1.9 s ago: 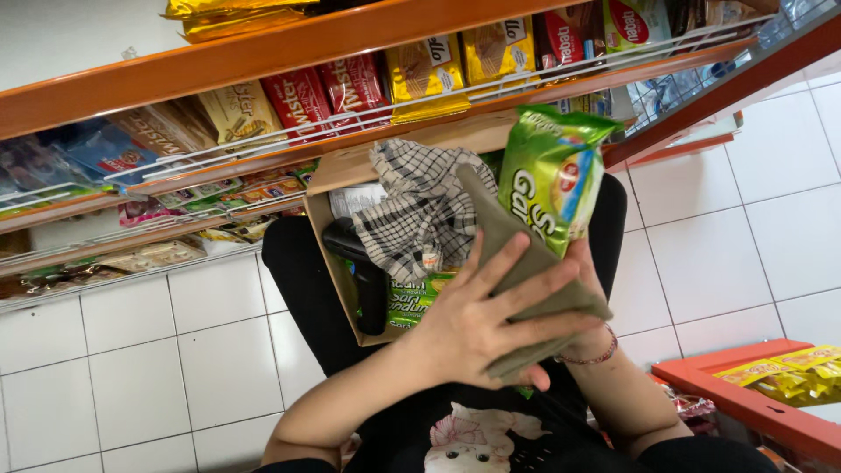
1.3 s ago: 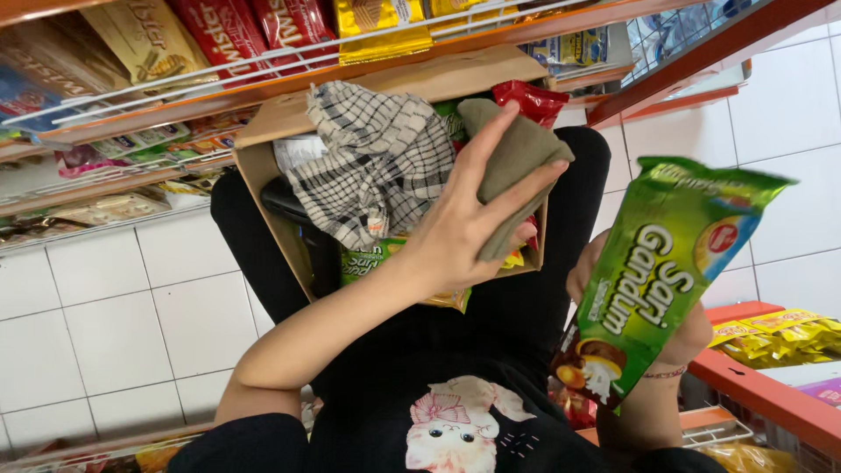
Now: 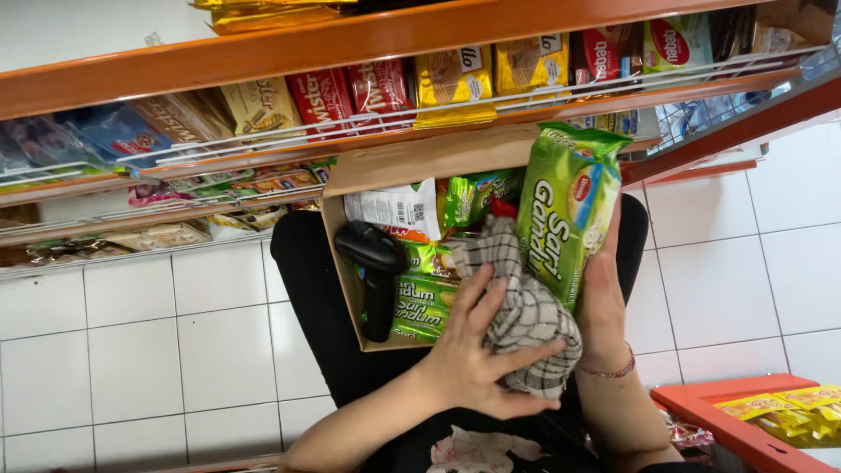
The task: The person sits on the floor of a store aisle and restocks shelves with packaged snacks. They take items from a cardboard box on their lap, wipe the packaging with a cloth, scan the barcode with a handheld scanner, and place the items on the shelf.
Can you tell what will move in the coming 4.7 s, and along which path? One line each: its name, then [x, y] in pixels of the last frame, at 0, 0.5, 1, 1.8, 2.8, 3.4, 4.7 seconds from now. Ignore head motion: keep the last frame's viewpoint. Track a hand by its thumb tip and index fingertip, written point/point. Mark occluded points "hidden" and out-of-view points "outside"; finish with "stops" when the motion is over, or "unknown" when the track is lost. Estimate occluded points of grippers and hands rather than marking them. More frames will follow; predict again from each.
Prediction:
green chocolate Sari Gandum biscuit pack: [562, 230] [494, 286] [588, 201] [620, 222] [496, 295] [618, 251] [527, 254]
checkered cloth: [523, 313] [437, 191] [508, 293] [472, 338] [461, 190] [478, 211] [462, 237]
black barcode scanner: [374, 267] [374, 267] [374, 267] [374, 267] [374, 267] [374, 267] [362, 291]
left hand: [540, 391]/[548, 343] [487, 248]/[464, 188] [518, 383]/[522, 339] [532, 399]/[480, 341] [490, 259]/[476, 195] [517, 278]/[536, 244] [380, 339]/[377, 316]
right hand: [599, 252]/[598, 187] [508, 279]/[516, 220] [619, 224]/[598, 179] [631, 264]/[606, 169] [530, 286]/[489, 258] [650, 272]/[585, 224] [574, 249]/[534, 216]

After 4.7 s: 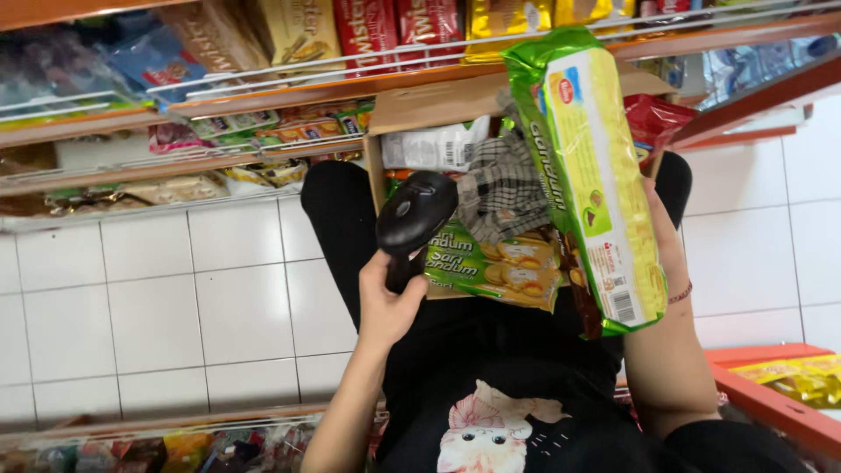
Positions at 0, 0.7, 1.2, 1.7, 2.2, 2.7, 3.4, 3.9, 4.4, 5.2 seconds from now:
green chocolate Sari Gandum biscuit pack: [587, 184] [775, 127] outside outside outside outside outside outside outside outside
black barcode scanner: [414, 221] [626, 320] [618, 296] [654, 178] [720, 34] outside outside outside outside outside
left hand: [427, 275]/[424, 252] [572, 342]/[574, 290] [576, 318]/[577, 269] [648, 253]/[599, 97] [666, 157]/[690, 88] outside outside outside outside outside
right hand: [645, 174]/[595, 143] [732, 148]/[683, 104] [733, 160]/[714, 91] [703, 190]/[782, 112] [793, 213]/outside outside outside outside outside outside

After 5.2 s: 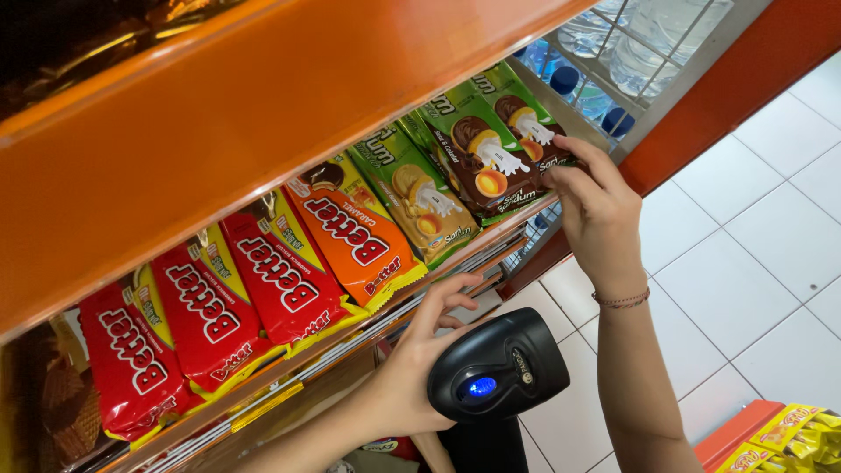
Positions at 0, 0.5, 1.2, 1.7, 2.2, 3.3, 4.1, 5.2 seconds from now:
black barcode scanner: [497, 367] [497, 368] [419, 459] outside outside outside outside outside
left hand: [476, 405]/[497, 344] [473, 408]/[494, 349] outside/[415, 450] outside outside outside outside outside
right hand: [558, 181]/[553, 172] [561, 180]/[559, 180] [486, 335]/[487, 318] [422, 452]/[416, 438] outside outside outside outside/[369, 458]

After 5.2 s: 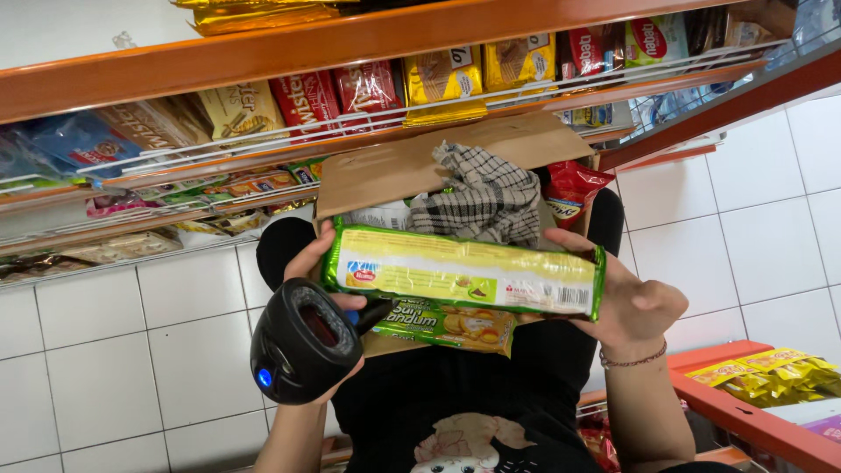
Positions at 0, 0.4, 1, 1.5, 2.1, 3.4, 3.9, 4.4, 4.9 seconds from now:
green chocolate Sari Gandum sandwich pack: [467, 272] [492, 251] [550, 190] [552, 201] [578, 254] [667, 184] outside outside outside
black barcode scanner: [309, 339] [372, 332] [549, 358] [536, 357] [508, 335] [622, 249] [684, 149] outside outside
left hand: [368, 345]/[363, 308] [424, 344]/[403, 286] [532, 400]/[528, 329] [533, 392]/[531, 335] [543, 405]/[535, 262] [626, 327]/[649, 227] [686, 231]/[734, 105] [799, 151]/outside outside
right hand: [635, 294]/[547, 234] [612, 270]/[559, 233] [635, 263]/[614, 211] [616, 273]/[618, 222] [585, 357]/[641, 323] [693, 322]/[691, 264] [833, 256]/outside outside outside

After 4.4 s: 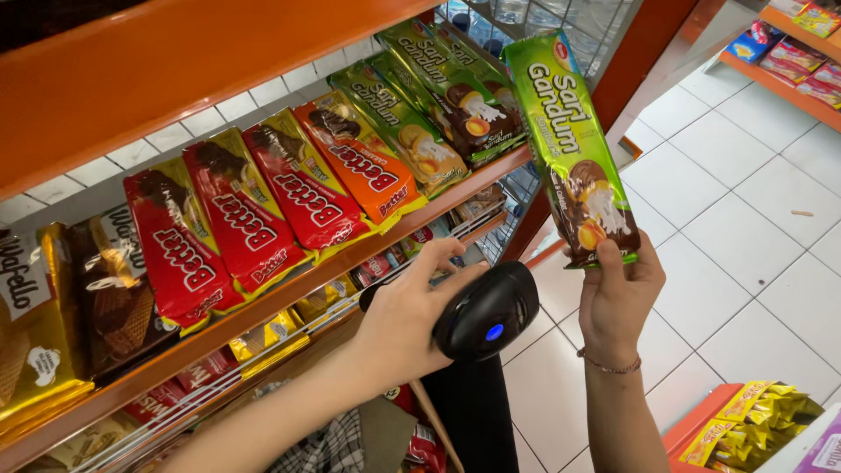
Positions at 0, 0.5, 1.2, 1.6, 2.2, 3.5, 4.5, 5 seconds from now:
green chocolate Sari Gandum sandwich pack: [573, 148] [555, 115] [512, 96] [508, 90] [505, 74] hidden hidden hidden
black barcode scanner: [484, 311] [548, 252] [551, 235] [552, 235] [563, 288] outside outside outside
left hand: [472, 334]/[486, 263] [518, 308]/[544, 208] [535, 307]/[555, 205] [531, 304]/[558, 203] [528, 333]/[567, 239] outside outside outside
right hand: [606, 238]/[605, 223] [614, 176]/[597, 167] [560, 149]/[570, 127] [557, 135]/[567, 103] [550, 158]/[594, 126] outside outside outside/[455, 461]

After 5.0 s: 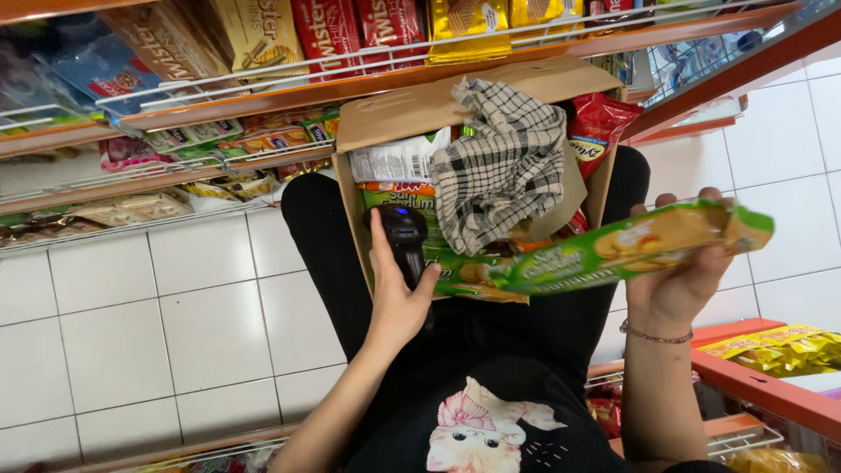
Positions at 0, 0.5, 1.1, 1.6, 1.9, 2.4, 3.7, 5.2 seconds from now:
green and tan Sari Gandum biscuit pack: [624, 250] [640, 286] [627, 300] [628, 285] [639, 228] [555, 285] [613, 204] [769, 243]
olive green cloth: [562, 197] [562, 197] [575, 178] [618, 214] [612, 266] [599, 186] [501, 271] [625, 176]
black barcode scanner: [405, 243] [420, 222] [427, 226] stops
left hand: [436, 268]/[368, 212] [463, 278]/[448, 244] [561, 209]/[584, 173] [593, 244]/[629, 193] [614, 325]/[643, 267] [625, 259]/[608, 154] [539, 344]/[510, 245] [587, 213]/[628, 156]
right hand: [706, 246]/[702, 201] [701, 220]/[670, 210] [697, 274]/[663, 231] [686, 269]/[672, 213] [656, 238]/[670, 175] [563, 245]/[583, 186] [679, 172]/[633, 113] [777, 284]/[706, 244]

